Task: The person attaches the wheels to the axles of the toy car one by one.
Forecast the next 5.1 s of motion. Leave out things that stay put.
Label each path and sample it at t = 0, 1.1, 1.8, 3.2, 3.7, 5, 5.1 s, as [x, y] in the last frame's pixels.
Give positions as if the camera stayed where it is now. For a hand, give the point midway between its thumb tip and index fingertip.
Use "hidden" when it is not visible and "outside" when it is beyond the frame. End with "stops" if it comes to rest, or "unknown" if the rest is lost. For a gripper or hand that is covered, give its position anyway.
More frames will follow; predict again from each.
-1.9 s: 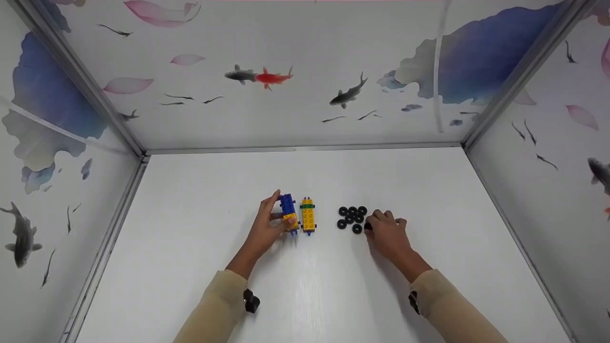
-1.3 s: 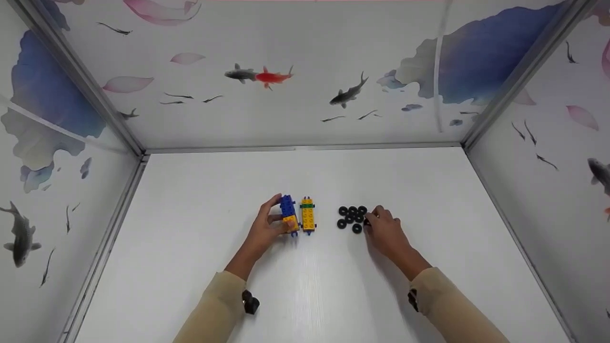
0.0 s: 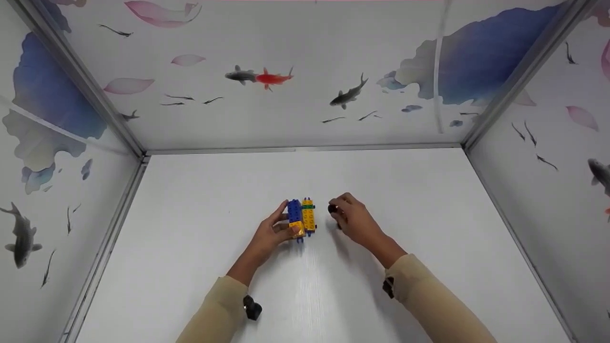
black toy wheel: [333, 209] [315, 208] [314, 209] [313, 210] [313, 209] [308, 211] [307, 211]
right hand: [334, 210] [315, 210] [316, 210] [316, 212] [316, 213] [363, 213] [364, 213]

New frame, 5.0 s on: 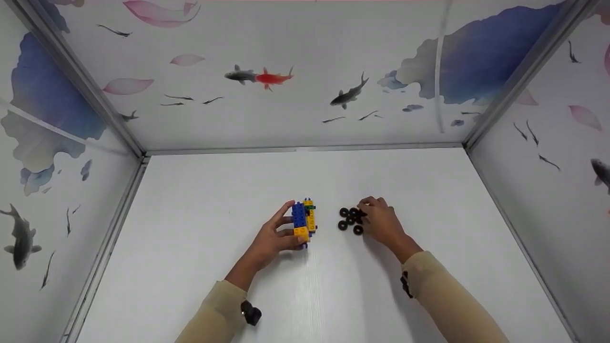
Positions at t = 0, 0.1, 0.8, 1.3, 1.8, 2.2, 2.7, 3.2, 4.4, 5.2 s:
black toy wheel: [363, 212] [363, 212] [365, 215] [360, 210] [337, 213] [325, 221] [315, 226] stops
right hand: [364, 214] [365, 213] [370, 216] [362, 211] [338, 214] [325, 223] [317, 230] stops

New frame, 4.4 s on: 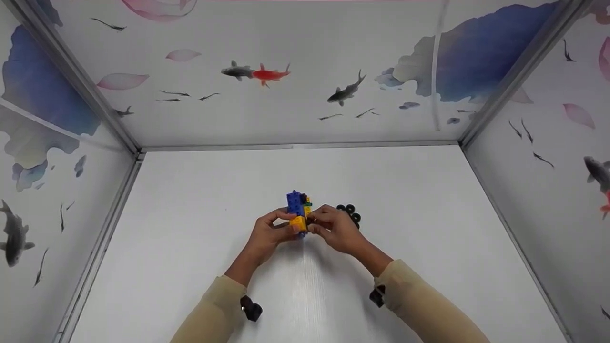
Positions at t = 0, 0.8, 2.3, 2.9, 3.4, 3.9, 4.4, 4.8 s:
blue and yellow toy car: [296, 213] [298, 215] [300, 215] [304, 219] [306, 224] [303, 219] [296, 217] [296, 217]
black toy wheel: [303, 199] [307, 201] [308, 203] hidden hidden hidden hidden [302, 233]
black toy wheel: [310, 221] [310, 223] [310, 227] [312, 232] [314, 236] hidden hidden hidden
left hand: [303, 223] [306, 223] [299, 210] [304, 215] [306, 216] [300, 211] [289, 204] [290, 201]
right hand: [310, 224] [311, 226] [313, 215] [310, 198] [309, 198] [316, 200] [310, 215] [307, 225]

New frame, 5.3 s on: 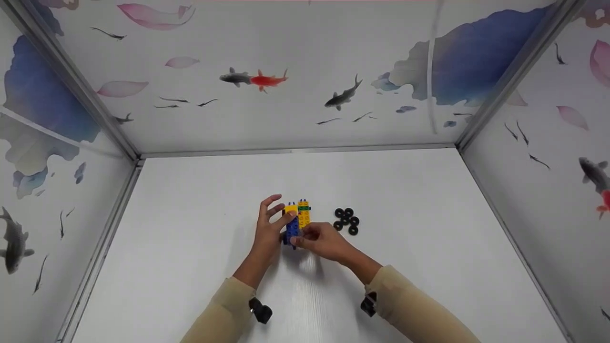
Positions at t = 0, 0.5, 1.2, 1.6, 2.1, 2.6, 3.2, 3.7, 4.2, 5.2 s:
black toy wheel: [355, 221] [355, 221] [355, 221] [355, 221] [355, 221] [355, 220] [354, 220] [356, 221] [359, 222] [338, 214]
left hand: [293, 204] [298, 209] [301, 209] [303, 213] [301, 213] [298, 216] stops
right hand: [300, 240] [300, 239] [304, 236] [304, 237] [313, 236] [340, 225] [358, 221] [361, 223] [361, 225] [339, 215]

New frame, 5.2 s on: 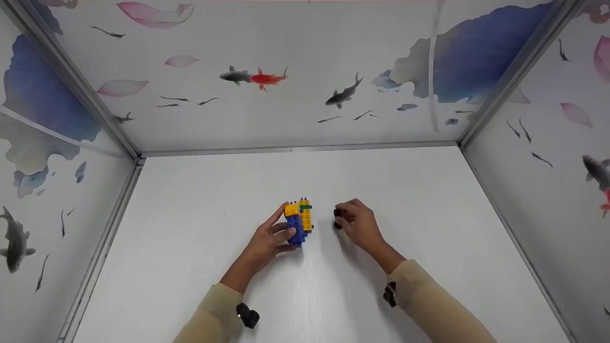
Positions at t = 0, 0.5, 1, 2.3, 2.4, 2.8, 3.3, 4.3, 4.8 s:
black toy wheel: [338, 212] [324, 213] [316, 211] [313, 212] [313, 212] [312, 214] stops
right hand: [340, 214] [325, 215] [316, 214] [314, 214] [315, 213] [314, 213] [314, 214] [332, 215] [351, 211]

